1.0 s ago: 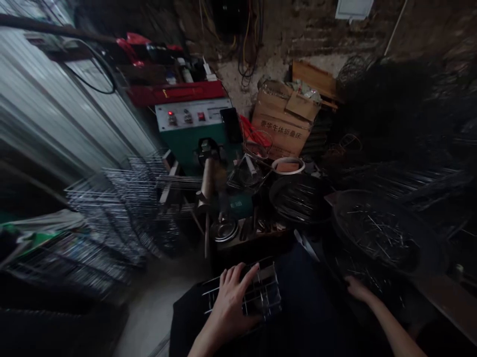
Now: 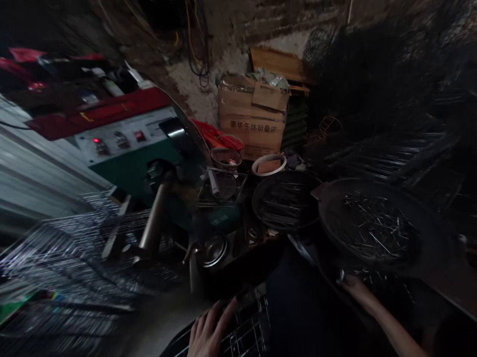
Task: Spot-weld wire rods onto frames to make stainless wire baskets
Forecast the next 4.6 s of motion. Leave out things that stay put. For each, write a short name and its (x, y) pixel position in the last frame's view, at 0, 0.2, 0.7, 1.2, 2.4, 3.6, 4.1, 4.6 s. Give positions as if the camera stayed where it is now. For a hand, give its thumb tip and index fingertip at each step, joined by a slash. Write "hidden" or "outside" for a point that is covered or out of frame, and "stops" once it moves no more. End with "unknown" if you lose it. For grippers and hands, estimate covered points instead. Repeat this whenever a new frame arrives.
stainless wire basket: (232, 335) (233, 332) (231, 341) (218, 345) (224, 340) (223, 344) (223, 344) (213, 352)
bunch of short wire rods: (341, 276) (343, 273) (345, 275) (345, 277) (351, 228) (362, 228) (362, 242) (360, 224)
right hand: (337, 274)/(336, 279) (338, 279)/(339, 282) (339, 280)/(345, 286) (338, 277)/(345, 282) (347, 234)/(349, 233) (353, 229)/(356, 234) (359, 243)/(362, 244) (350, 226)/(357, 234)

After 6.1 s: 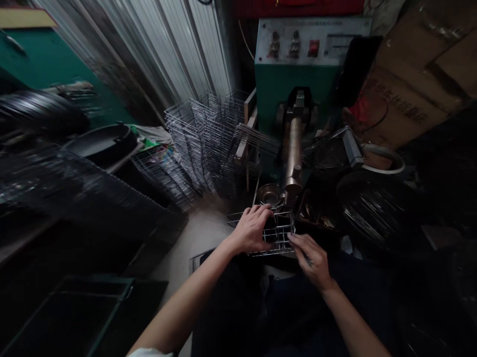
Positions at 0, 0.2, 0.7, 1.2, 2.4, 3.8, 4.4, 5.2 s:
stainless wire basket: (265, 231) (264, 227) (263, 227) (267, 220) (264, 207) (311, 233) (309, 226) (300, 214)
bunch of short wire rods: (292, 237) (292, 230) (294, 230) (298, 225) (319, 238) (292, 237) (291, 228) (297, 221)
left hand: (271, 246)/(274, 218) (269, 241)/(273, 212) (268, 236)/(272, 210) (273, 221)/(274, 198) (246, 225)/(235, 190) (293, 250)/(283, 210) (292, 240)/(282, 204) (287, 221)/(276, 191)
right hand: (295, 246)/(287, 237) (293, 240)/(286, 231) (292, 236)/(285, 228) (292, 220)/(287, 215) (313, 238)/(316, 236) (299, 248)/(284, 237) (297, 237)/(283, 229) (291, 214)/(290, 213)

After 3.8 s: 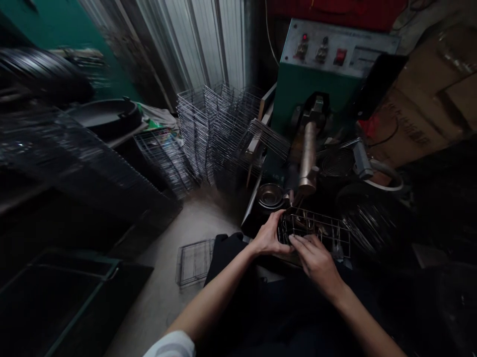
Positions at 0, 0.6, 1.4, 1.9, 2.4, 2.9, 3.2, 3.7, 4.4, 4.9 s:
stainless wire basket: (313, 236) (311, 229) (304, 216) (298, 211) (295, 213) (279, 225) (303, 238) (318, 235) (312, 234) (311, 232)
bunch of short wire rods: (295, 238) (295, 229) (302, 223) (307, 214) (311, 231) (317, 250) (294, 249) (296, 240) (296, 234) (295, 230)
left hand: (293, 250)/(287, 210) (293, 241)/(286, 204) (290, 221)/(282, 191) (288, 214)/(284, 183) (269, 232)/(268, 202) (255, 234)/(256, 200) (277, 249)/(278, 206) (291, 249)/(290, 207) (292, 244)/(289, 218) (294, 241)/(290, 216)
right hand: (300, 249)/(288, 236) (300, 238)/(287, 229) (297, 215)/(296, 214) (299, 208)/(298, 210) (308, 233)/(312, 232) (316, 258)/(311, 256) (294, 249)/(287, 250) (300, 249)/(287, 240) (300, 241)/(289, 235) (300, 239)/(289, 232)

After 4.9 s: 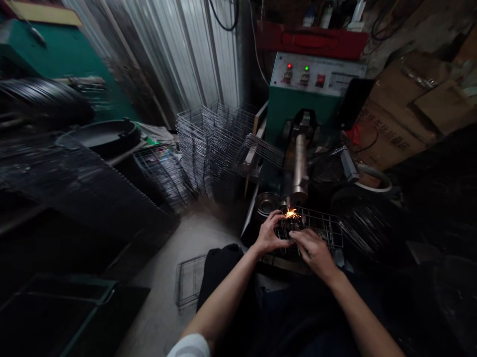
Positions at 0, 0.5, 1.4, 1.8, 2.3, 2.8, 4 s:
stainless wire basket: (309, 234) (301, 227) (297, 218) (292, 218) (287, 223) (280, 256) (308, 231)
bunch of short wire rods: (294, 233) (294, 219) (298, 213) (316, 226) (316, 238) (302, 264) (294, 233)
left hand: (293, 245)/(288, 220) (290, 230)/(285, 209) (288, 218)/(283, 199) (273, 238)/(262, 221) (265, 234)/(259, 223) (264, 262)/(257, 234) (292, 243)/(287, 219)
right hand: (298, 241)/(288, 235) (295, 225)/(288, 223) (298, 213)/(299, 216) (314, 226)/(313, 226) (313, 239)/(313, 236) (302, 268)/(302, 265) (299, 241)/(289, 234)

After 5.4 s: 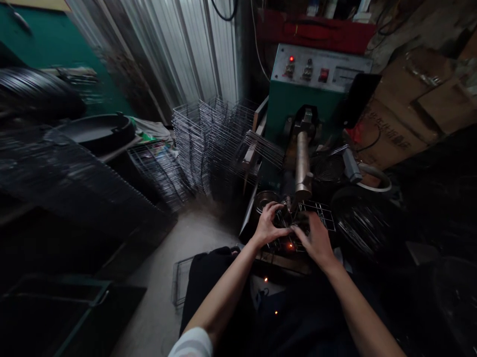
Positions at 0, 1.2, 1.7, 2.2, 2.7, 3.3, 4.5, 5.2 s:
stainless wire basket: (302, 224) (298, 216) (298, 217) (298, 217) (299, 227) (297, 244) (285, 225) (281, 212)
small handful of short wire rods: hidden hidden hidden hidden (394, 333) (339, 259) (294, 232) (300, 214)
left hand: (292, 232)/(285, 209) (288, 220)/(282, 199) unknown
right hand: (296, 225)/(299, 216) (338, 250)/(338, 243) (382, 324)/(385, 324) (370, 310)/(372, 308) (390, 319)/(387, 322) (347, 265)/(334, 259) (300, 240)/(288, 235) (300, 215)/(297, 215)

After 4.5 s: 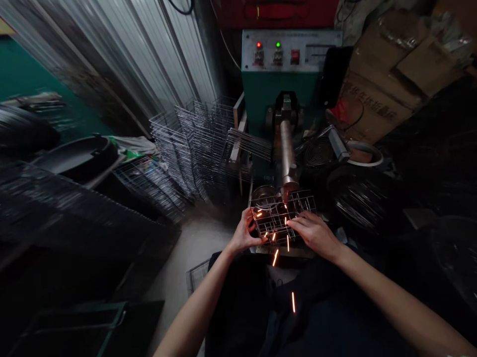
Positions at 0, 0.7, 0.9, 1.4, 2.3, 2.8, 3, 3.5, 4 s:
stainless wire basket: (282, 216) (276, 204) (276, 203) (280, 242) (291, 222) (286, 214) (284, 212) (280, 203) (286, 230)
small handful of short wire rods: (291, 221) (295, 203) (299, 207) (311, 250) (292, 228) (294, 215) (293, 213) (313, 209) (317, 241)
left hand: (266, 241)/(254, 209) (263, 219)/(250, 195) (262, 222)/(249, 193) (258, 255)/(257, 219) (284, 235)/(275, 204) (283, 222)/(273, 194) (283, 216)/(271, 186) (268, 221)/(245, 183) (262, 245)/(254, 212)
right hand: (297, 228)/(286, 225) (294, 203)/(291, 204) (301, 212)/(295, 212) (306, 251)/(304, 251) (298, 234)/(287, 228) (294, 218)/(291, 219) (292, 210)/(294, 212) (312, 211)/(308, 208) (313, 238)/(317, 238)

